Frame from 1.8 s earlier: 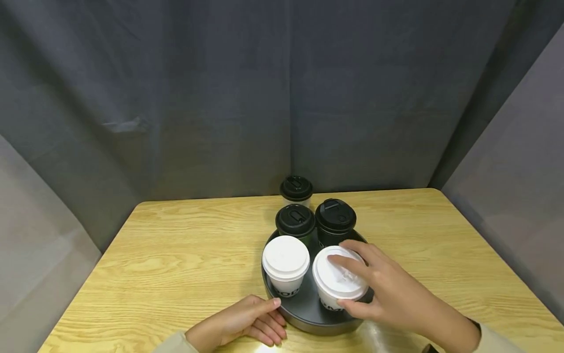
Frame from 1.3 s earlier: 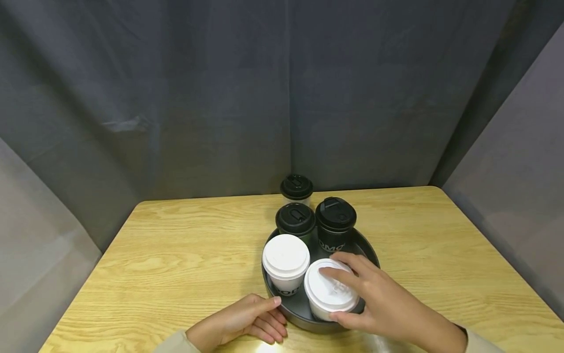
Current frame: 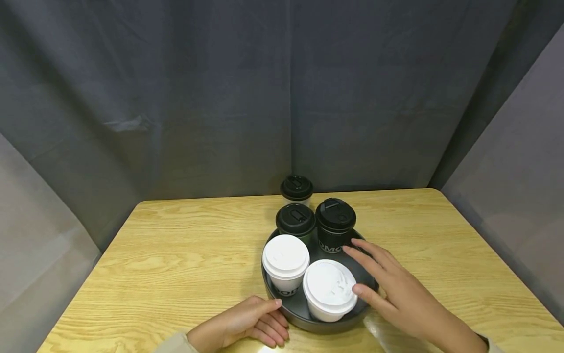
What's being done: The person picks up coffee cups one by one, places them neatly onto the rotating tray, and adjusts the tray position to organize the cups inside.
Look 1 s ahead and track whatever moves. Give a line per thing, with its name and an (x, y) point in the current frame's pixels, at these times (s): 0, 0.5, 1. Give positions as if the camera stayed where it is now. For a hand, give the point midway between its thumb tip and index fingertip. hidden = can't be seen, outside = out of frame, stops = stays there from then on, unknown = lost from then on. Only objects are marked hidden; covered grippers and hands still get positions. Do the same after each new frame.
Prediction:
white coffee cup with white lid: (330, 291) (331, 291) (313, 288)
white coffee cup with white lid: (285, 265) (286, 265) (283, 251)
black coffee cup with black lid: (335, 226) (335, 226) (347, 231)
left hand: (293, 311) (301, 318) (285, 300)
right hand: (354, 264) (379, 260) (379, 282)

